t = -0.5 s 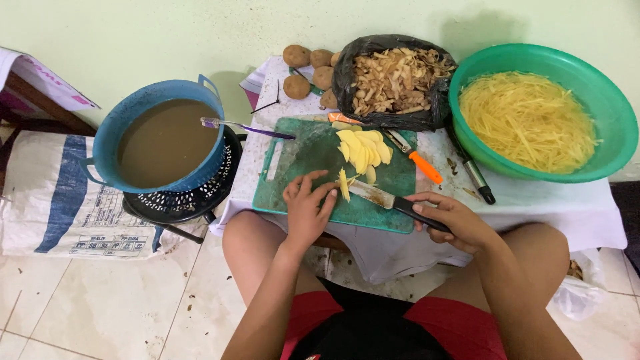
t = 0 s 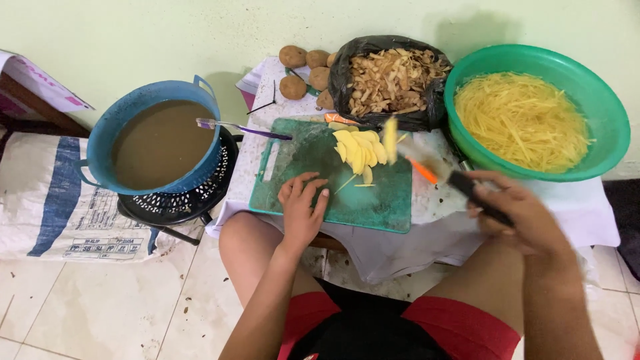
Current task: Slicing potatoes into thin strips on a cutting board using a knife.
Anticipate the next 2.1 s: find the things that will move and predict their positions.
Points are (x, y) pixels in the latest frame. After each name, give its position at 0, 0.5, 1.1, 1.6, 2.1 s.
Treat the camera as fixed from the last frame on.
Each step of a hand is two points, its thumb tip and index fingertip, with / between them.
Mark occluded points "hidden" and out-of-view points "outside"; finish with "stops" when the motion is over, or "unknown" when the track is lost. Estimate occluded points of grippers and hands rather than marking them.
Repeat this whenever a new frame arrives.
black-handled kitchen knife: (450, 177) (530, 139) (542, 144) (417, 213) (403, 222)
left hand: (327, 193)/(326, 182) (333, 195)/(327, 186) (332, 196)/(329, 185) (342, 192)/(344, 187) (344, 189)/(344, 187)
right hand: (485, 193)/(469, 174) (549, 156)/(546, 142) (567, 180)/(569, 152) (445, 233)/(434, 214) (429, 240)/(418, 222)

